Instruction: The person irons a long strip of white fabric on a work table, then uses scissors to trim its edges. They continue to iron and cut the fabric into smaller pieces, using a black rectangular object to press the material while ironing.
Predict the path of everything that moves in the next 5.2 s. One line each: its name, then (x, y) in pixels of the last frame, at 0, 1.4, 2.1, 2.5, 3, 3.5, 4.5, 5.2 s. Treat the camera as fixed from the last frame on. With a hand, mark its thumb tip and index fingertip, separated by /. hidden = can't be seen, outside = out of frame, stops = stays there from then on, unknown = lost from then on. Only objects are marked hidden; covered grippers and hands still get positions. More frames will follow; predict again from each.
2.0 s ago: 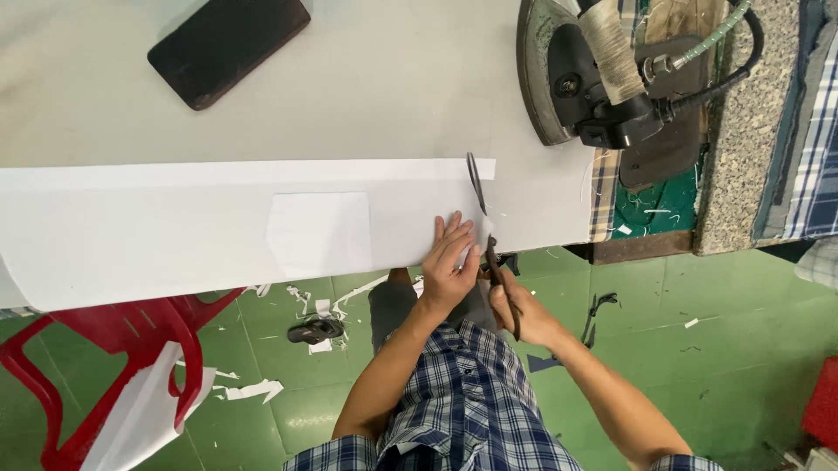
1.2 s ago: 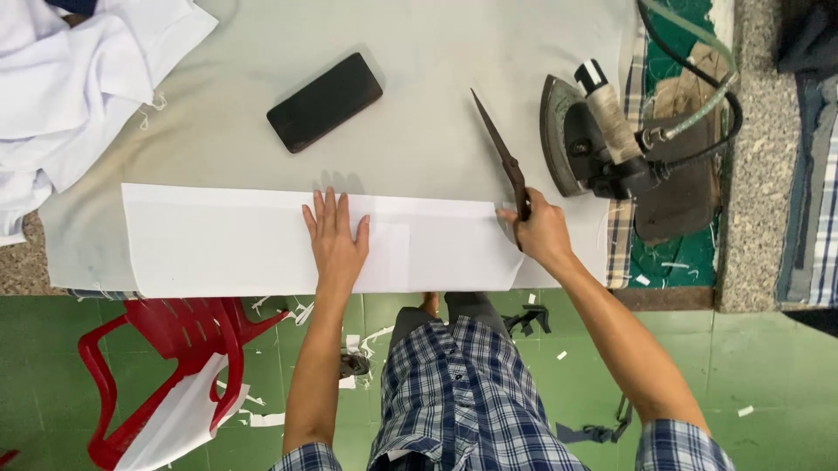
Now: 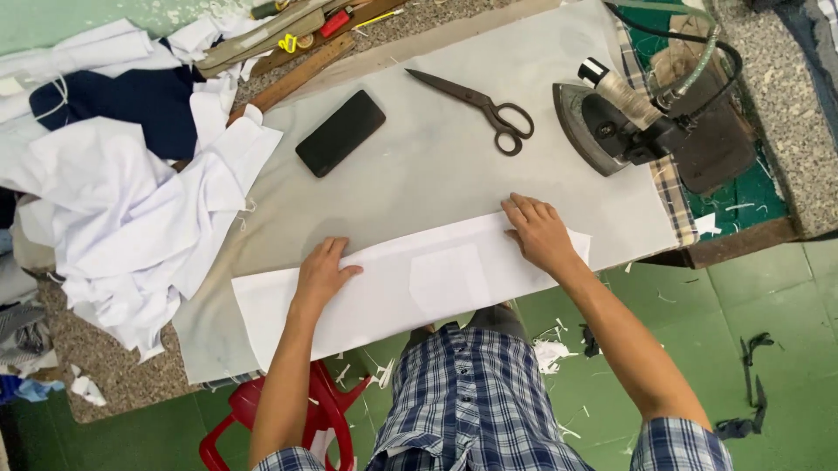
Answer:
white shirt panel with pocket: (412, 281) (358, 245) stops
large dark tailor's scissors: (483, 103) (483, 103) (483, 103) (483, 103) (483, 103) (483, 103) (479, 98) (521, 309)
steam iron with hose: (615, 126) (615, 126) (611, 112) (601, 169) (440, 172) (543, 196) (607, 150) (607, 150)
left hand: (361, 268)/(347, 241) (239, 362)/(244, 352) (460, 231)/(425, 206) (498, 243)/(474, 214) (433, 225)/(400, 206) (433, 226)/(400, 207) (512, 276)/(504, 251) (463, 225)/(465, 194)
right hand: (509, 230)/(504, 205) (478, 247)/(463, 240) (603, 100)/(630, 56) (575, 162)/(605, 148) (417, 162)/(431, 157) (526, 183)/(549, 181) (504, 129)/(494, 110) (522, 356)/(523, 346)

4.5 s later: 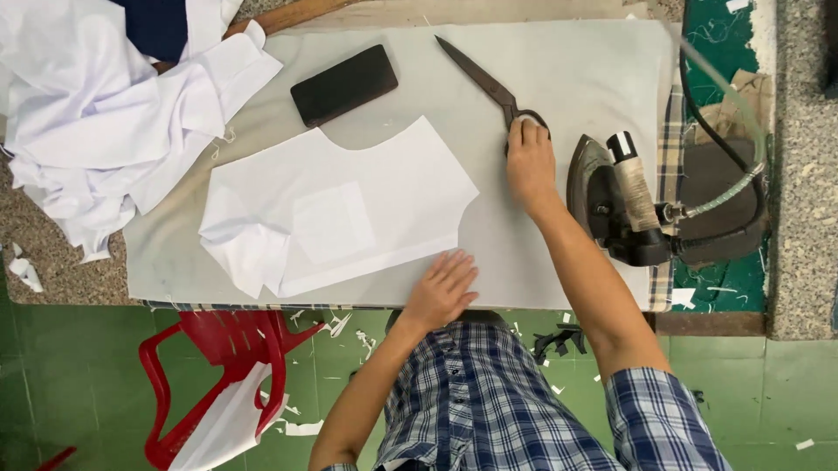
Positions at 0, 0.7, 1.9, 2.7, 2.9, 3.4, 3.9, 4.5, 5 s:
large dark tailor's scissors: (507, 102) (477, 328) (457, 308) (460, 299) (457, 298) (445, 297) (445, 297) (443, 296) (447, 285)
left hand: (479, 297)/(480, 270) (447, 232)/(459, 201) (448, 230)/(460, 200) (449, 230)/(458, 196) stops
right hand: (522, 144)/(518, 121) (463, 376)/(468, 365) (441, 352)/(446, 354) (453, 336)/(449, 353) (448, 337)/(446, 350) (424, 332)/(424, 348) (431, 332)/(423, 342) (424, 331)/(420, 346) (432, 318)/(424, 337)

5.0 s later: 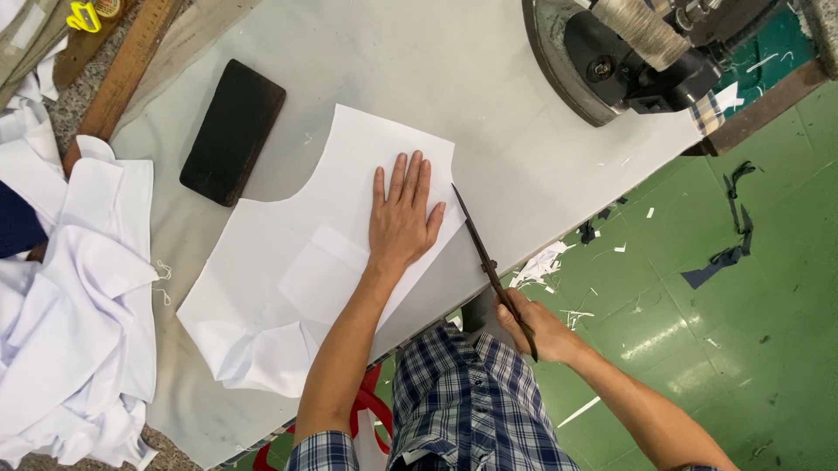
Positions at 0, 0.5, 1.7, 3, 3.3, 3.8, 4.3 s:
large dark tailor's scissors: (488, 266) (472, 267) (459, 263) outside stops
steam iron with hose: (618, 55) (618, 55) (618, 55) (618, 55) (618, 55) (595, 101) (413, 269)
left hand: (443, 202)/(429, 161) (443, 203)/(428, 162) (436, 202)/(423, 162) (459, 205)/(419, 178) (579, 211)/(552, 177) (400, 322)/(358, 312) (368, 276)/(321, 269)
right hand: (494, 304)/(497, 321) (471, 307)/(473, 322) (458, 299)/(448, 319) (575, 103)/(595, 43) (643, 93)/(650, 44) (575, 92)/(586, 50) (368, 285)/(385, 247)

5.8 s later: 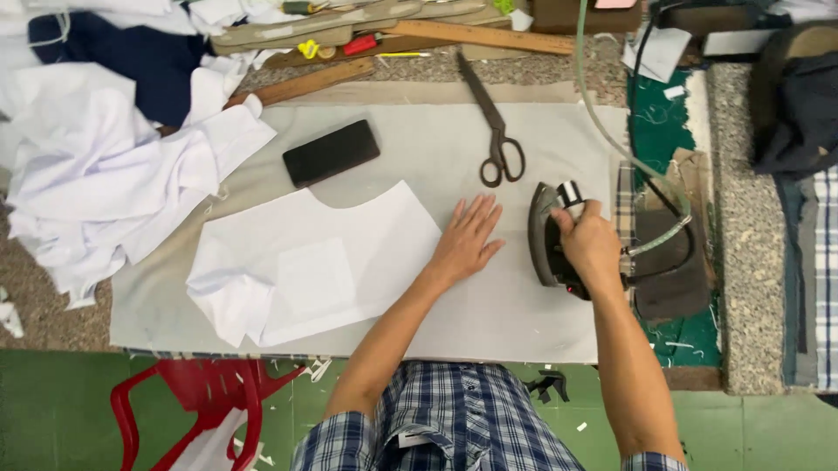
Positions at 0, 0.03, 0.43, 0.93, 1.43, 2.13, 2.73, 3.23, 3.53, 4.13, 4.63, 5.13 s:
white shirt panel with pocket: (318, 266) (318, 266) (318, 266) (316, 270) (324, 412) (342, 266) (336, 260) (336, 260) (336, 260) (336, 260) (341, 268) (319, 390)
steam iron with hose: (566, 239) (566, 233) (562, 214) (577, 216) stops
rounded beige pressing pad with dark rim: hidden hidden outside outside outside outside outside outside outside outside (74, 305) (281, 270)
crumpled heap of white fabric: (105, 177) (105, 177) (105, 177) (105, 177) (105, 177) (105, 177) (129, 162) (175, 173) (162, 177) (104, 190) stops
left hand: (503, 241)/(501, 206) (496, 252)/(495, 219) (340, 336)/(334, 321) (274, 347)/(270, 334) (271, 459)/(272, 460) (286, 354)/(294, 354) (2, 214)/(6, 210) outside outside outside (16, 346)/(0, 345) (241, 257)/(236, 251)
right hand: (554, 212)/(585, 213) (556, 204)/(587, 203) (561, 251)/(565, 224) (407, 301)/(397, 292) (496, 364)/(487, 351) (371, 231)/(359, 209) outside (79, 199)/(100, 173) (60, 209)/(64, 175) (68, 191)/(67, 170) (299, 176)/(304, 172) (339, 393)/(343, 391)

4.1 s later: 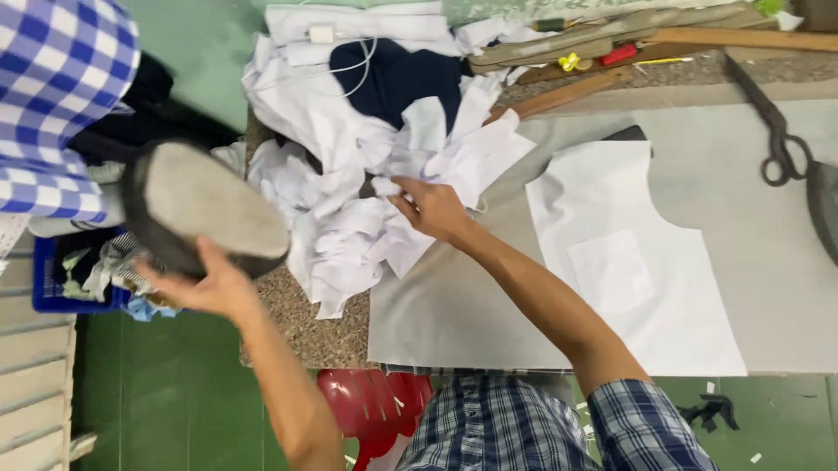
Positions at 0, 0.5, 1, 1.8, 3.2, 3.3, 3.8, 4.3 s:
white shirt panel with pocket: (622, 266) (626, 270) (752, 389) (761, 413) (617, 274) (614, 275) (643, 306) (663, 287)
rounded beige pressing pad with dark rim: (209, 212) (441, 310) (611, 277) (662, 323) (655, 347) (651, 349) (666, 333) (666, 333)
left hand: (199, 236)/(136, 262) (388, 348)/(360, 349) (550, 259)/(536, 254) (624, 289)/(598, 253) (624, 381)/(555, 348) (619, 385)/(552, 350) (603, 410)/(566, 373) (692, 322)/(659, 287)
right hand: (394, 200)/(393, 180) (574, 179)/(578, 175) outside (830, 421)/(826, 414) (695, 328)/(706, 323) (693, 328)/(703, 328) (746, 374)/(760, 361) outside

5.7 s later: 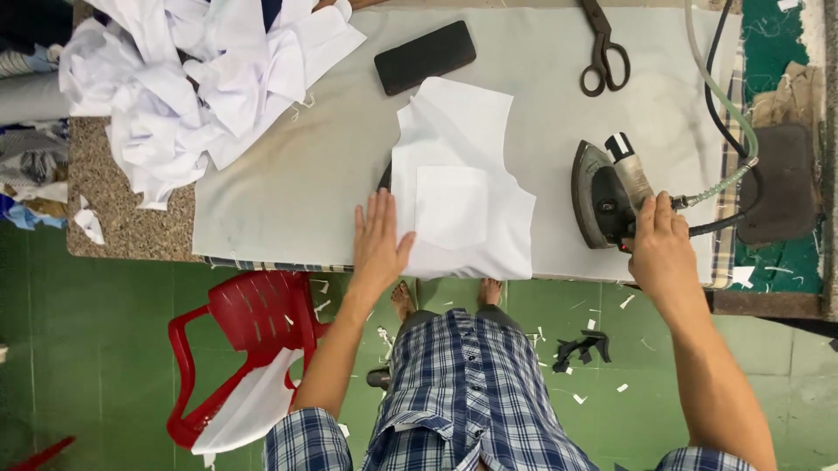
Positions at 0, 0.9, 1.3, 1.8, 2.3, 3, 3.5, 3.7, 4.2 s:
steam iron with hose: (615, 196) (458, 247) (436, 234) (467, 240) (453, 237) (478, 251) (499, 250) (515, 251) (622, 205)
rounded beige pressing pad with dark rim: (388, 183) (381, 215) stops
left hand: (415, 231)/(390, 194) (406, 257)/(370, 230) (409, 261)/(371, 232) (412, 266)/(371, 235) (413, 267)/(373, 235) (410, 264)/(370, 233) (409, 265)/(370, 235) (357, 218)/(334, 200) (415, 83)/(410, 59)
right hand: (640, 242)/(651, 199) (423, 259)/(434, 225) (394, 235)/(416, 221) (436, 257)/(456, 239) (418, 247)/(441, 232) (445, 265)/(465, 244) (473, 278)/(488, 255) (490, 277)/(501, 250) (617, 175)/(653, 175)

